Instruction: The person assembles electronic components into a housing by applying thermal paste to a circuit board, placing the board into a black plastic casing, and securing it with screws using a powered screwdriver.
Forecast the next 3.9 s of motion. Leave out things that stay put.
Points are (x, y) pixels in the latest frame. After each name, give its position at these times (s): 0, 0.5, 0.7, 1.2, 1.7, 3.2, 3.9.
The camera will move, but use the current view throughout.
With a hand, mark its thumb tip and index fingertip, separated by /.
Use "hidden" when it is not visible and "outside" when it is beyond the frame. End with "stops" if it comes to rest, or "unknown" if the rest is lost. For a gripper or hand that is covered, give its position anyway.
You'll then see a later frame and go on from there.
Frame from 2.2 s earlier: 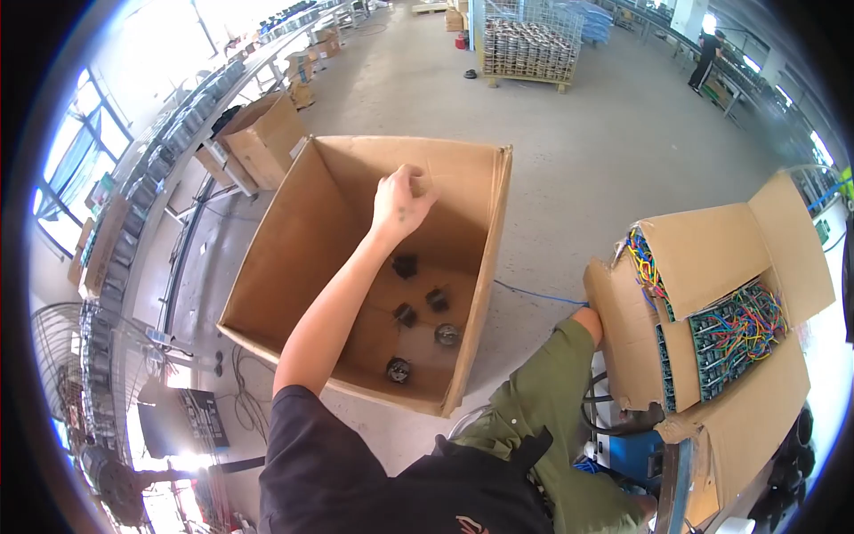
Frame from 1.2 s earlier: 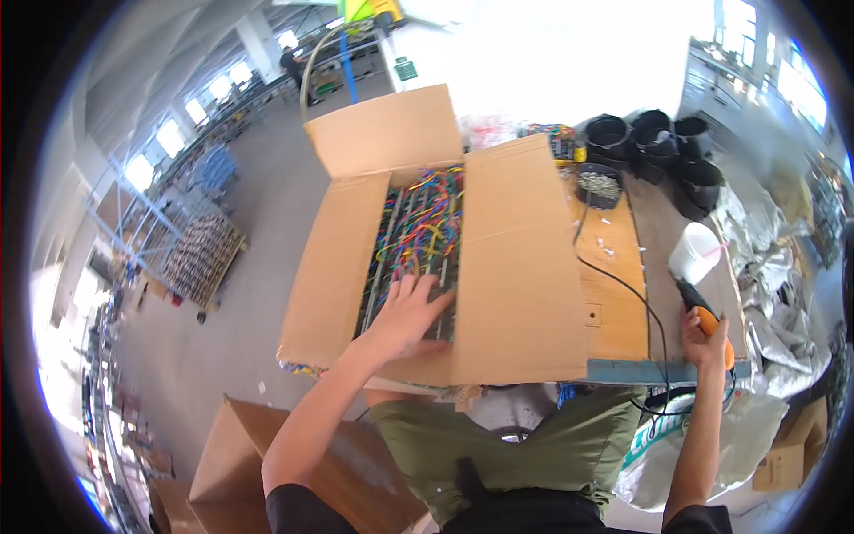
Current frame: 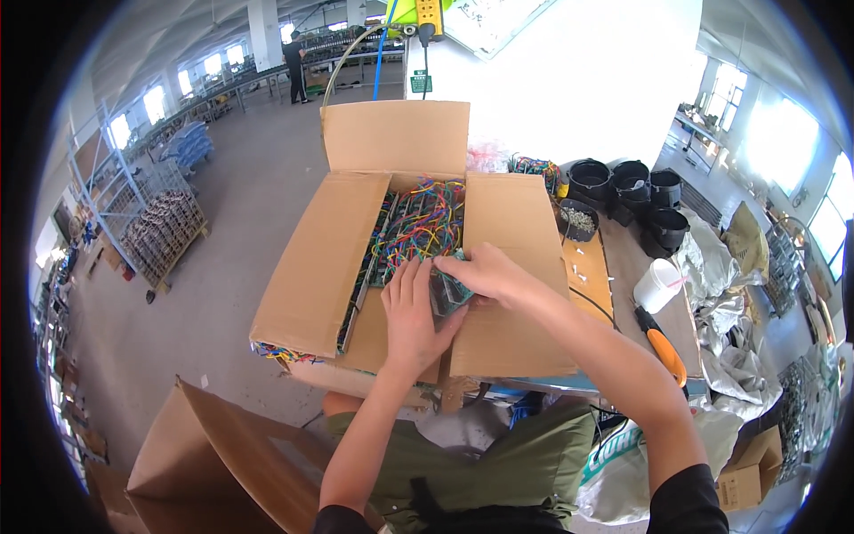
green circuit board with heat sink and colored wires: (452, 284) (458, 289) (463, 288) (469, 291) (472, 292) (608, 310) (652, 380)
left hand: (459, 308)/(429, 262) (448, 308)/(428, 268) (451, 307)/(434, 267) (459, 308)/(444, 269) (458, 311)/(447, 271) (432, 343)/(429, 298) (623, 387)/(576, 344)
right hand: (441, 260)/(461, 283) (451, 258)/(457, 279) (458, 258)/(461, 279) (472, 262)/(469, 284) (476, 259)/(471, 282) (616, 292)/(601, 317) (650, 361)/(635, 386)

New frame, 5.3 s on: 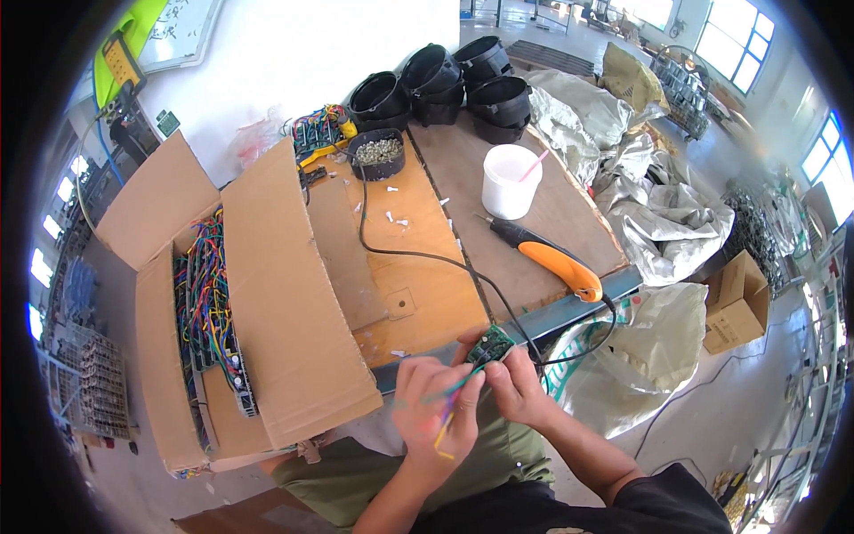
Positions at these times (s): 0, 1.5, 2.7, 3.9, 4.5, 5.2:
green circuit board with heat sink and colored wires: (488, 350) (459, 352) (474, 222) (445, 297) (431, 305) (430, 316)
pink plastic spatula: (532, 166) (532, 166) (552, 155) (495, 266) (490, 274) (480, 304)
left hand: (474, 373)/(466, 364) (430, 323)/(459, 304) (459, 210)/(479, 213) (420, 267)/(445, 266) (411, 273)/(434, 274) (412, 283)/(441, 276)
right hand: (480, 365)/(466, 341) (489, 308)/(507, 264) (583, 160)/(576, 162) (528, 254)/(520, 253) (526, 267)/(520, 270) (513, 287)/(508, 290)

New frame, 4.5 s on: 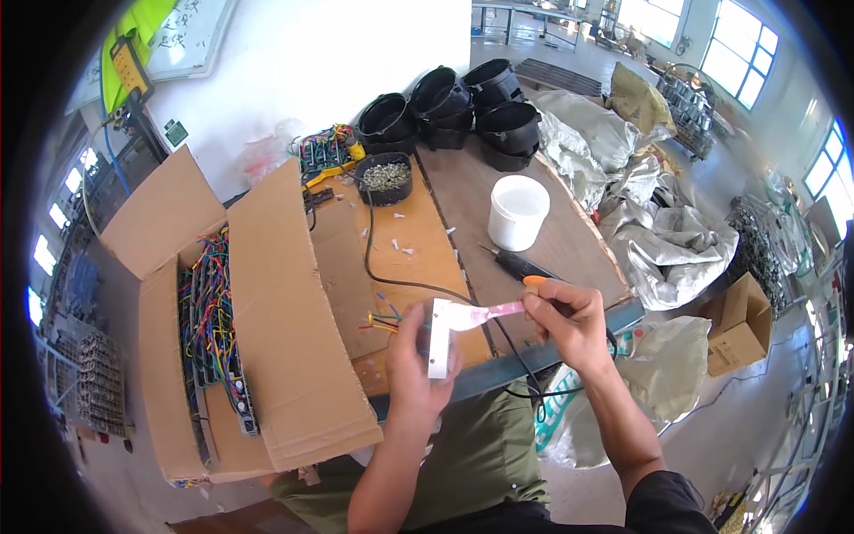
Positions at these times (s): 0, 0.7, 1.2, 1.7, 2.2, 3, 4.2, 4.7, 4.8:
green circuit board with heat sink and colored wires: (434, 339) (433, 350) (423, 346) (425, 351) (413, 370) (416, 369) (500, 452) (520, 348) (517, 337)
pink plastic spatula: (494, 311) (483, 341) (471, 364) (547, 188) (538, 200) stops
round black casing: hidden hidden hidden hidden hidden (655, 389) (428, 356) (435, 354) (436, 352)
left hand: (415, 307)/(438, 309) (416, 316)/(444, 311) (409, 317)/(433, 309) (416, 323)/(437, 321) (407, 347)/(410, 337) (401, 340)/(422, 336) (501, 473)/(468, 376) (456, 398)/(406, 327) (469, 395)/(403, 330)
right hand: (529, 305)/(523, 308) (515, 325)/(510, 328) (507, 350)/(502, 351) (572, 184)/(568, 186) (667, 338)/(665, 347) (667, 396)/(671, 401) (521, 465)/(487, 435) (536, 344)/(534, 340) (533, 334)/(531, 327)

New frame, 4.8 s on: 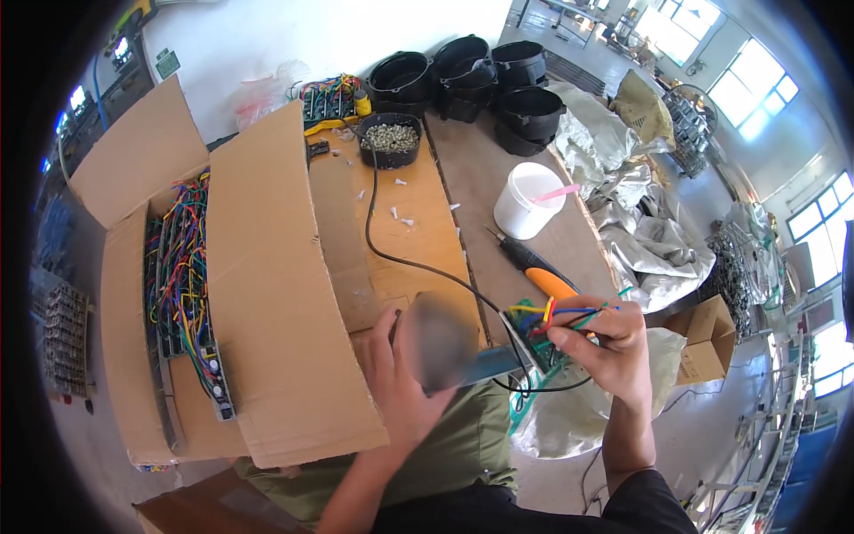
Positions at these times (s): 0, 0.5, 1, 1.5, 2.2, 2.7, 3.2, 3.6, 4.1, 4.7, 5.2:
green circuit board with heat sink and colored wires: (534, 338) (452, 335) (457, 333) (474, 322) (470, 329) (455, 332) (464, 334) (465, 338) (464, 341) (469, 328) (461, 337)
round black casing: (438, 340) (438, 348) (440, 341) (449, 333) (456, 339) (450, 338) (456, 336) (460, 335) (461, 339) (465, 329) (463, 330)
left hand: (464, 387)/(405, 313) (457, 381)/(405, 308) (446, 378)/(405, 303) (466, 379)/(402, 296) (483, 386)/(426, 310) (479, 375)/(421, 292) (483, 374)/(414, 298) (496, 378)/(425, 300) (490, 372)/(432, 312) (494, 371)/(419, 302) (495, 369)/(413, 305)
right hand: (551, 337)/(550, 330) (465, 348)/(476, 340) (479, 342)/(478, 324) (504, 331)/(492, 308) (494, 332)/(500, 326) (467, 355)/(474, 349) (480, 343)/(489, 330) (484, 327)/(489, 325) (486, 343)/(495, 336) (490, 336)/(501, 326) (483, 339)/(493, 332)

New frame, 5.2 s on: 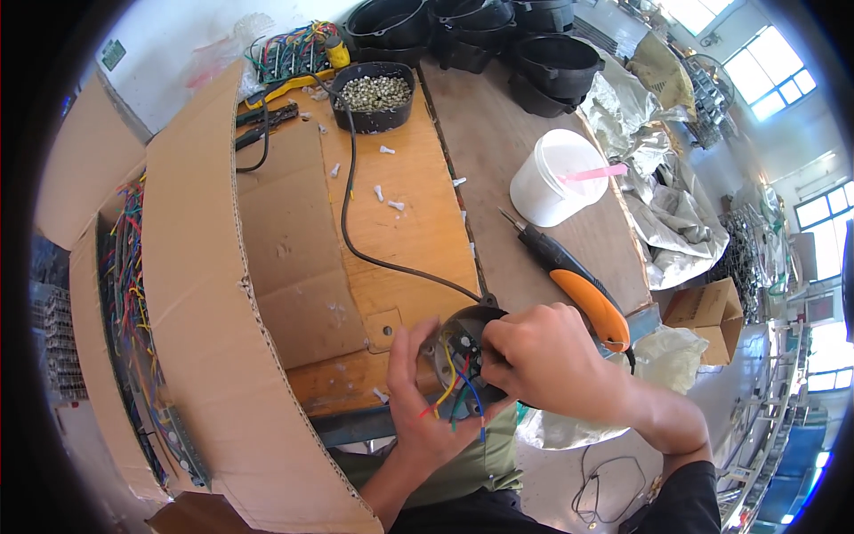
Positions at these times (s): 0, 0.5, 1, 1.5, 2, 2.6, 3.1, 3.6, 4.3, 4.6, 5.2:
orange and black electric screwdriver: (579, 286) (579, 286) (579, 286) (579, 286) (579, 286) (579, 286) (579, 286) (579, 286) (715, 419) (706, 507) (671, 455)
small silver screws: hidden hidden hidden hidden hidden hidden (510, 489) hidden hidden hidden (462, 451)
left hand: (508, 401)/(405, 330) (507, 408)/(420, 334) (511, 421)/(406, 342) outside/(489, 513) (546, 513)/(537, 492) (535, 480)/(532, 465) (486, 461)/(529, 460) (469, 456)/(471, 435) (440, 443)/(436, 431) (466, 468)/(467, 464) (470, 445)/(475, 439)
right hand: (496, 364)/(508, 356) (490, 374)/(508, 364) (502, 350)/(524, 348) (373, 92)/(370, 88) (389, 96)/(390, 86) (383, 102)/(386, 92) (507, 467)/(511, 451) (576, 250)/(529, 252) (740, 414)/(744, 364) outside/(762, 430) (717, 463)/(712, 419)

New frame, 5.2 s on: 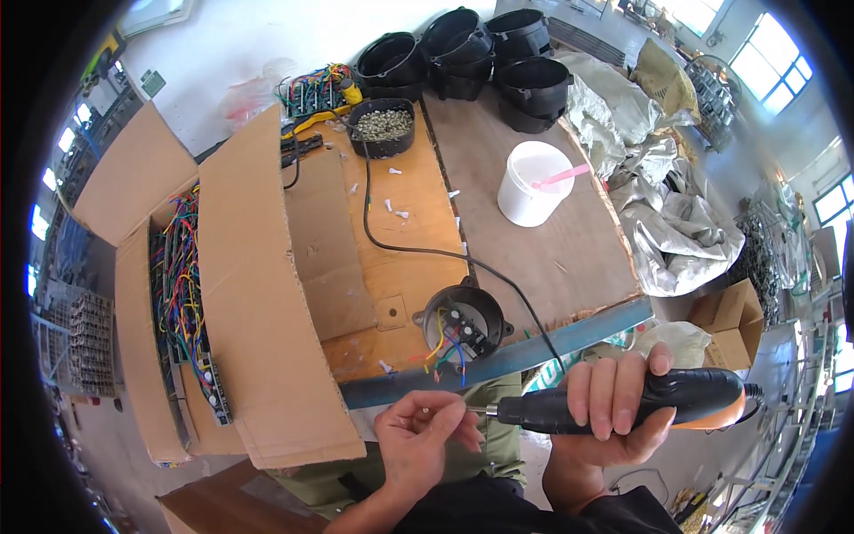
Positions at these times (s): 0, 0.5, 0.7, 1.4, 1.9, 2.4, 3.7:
orange and black electric screwdriver: (623, 403) (614, 388) (615, 351) (520, 266) (539, 281) (537, 289) (514, 296)
round black casing: (463, 324) (463, 324) (463, 324) (462, 329) (457, 332) (453, 339) hidden
small silver screws: (447, 411) (457, 427) hidden hidden hidden hidden hidden
left hand: (454, 406)/(459, 402) (439, 418)/(451, 415) (419, 392)/(448, 395) (496, 393)/(429, 344) (485, 378)/(449, 349) (486, 382)/(449, 349) (463, 367)/(437, 350)
right hand: (674, 413)/(661, 365) (692, 393)/(679, 355) (706, 340)/(690, 304) (452, 296)/(469, 249) (440, 300)/(460, 268) (431, 306)/(441, 275) (416, 304)/(419, 271)

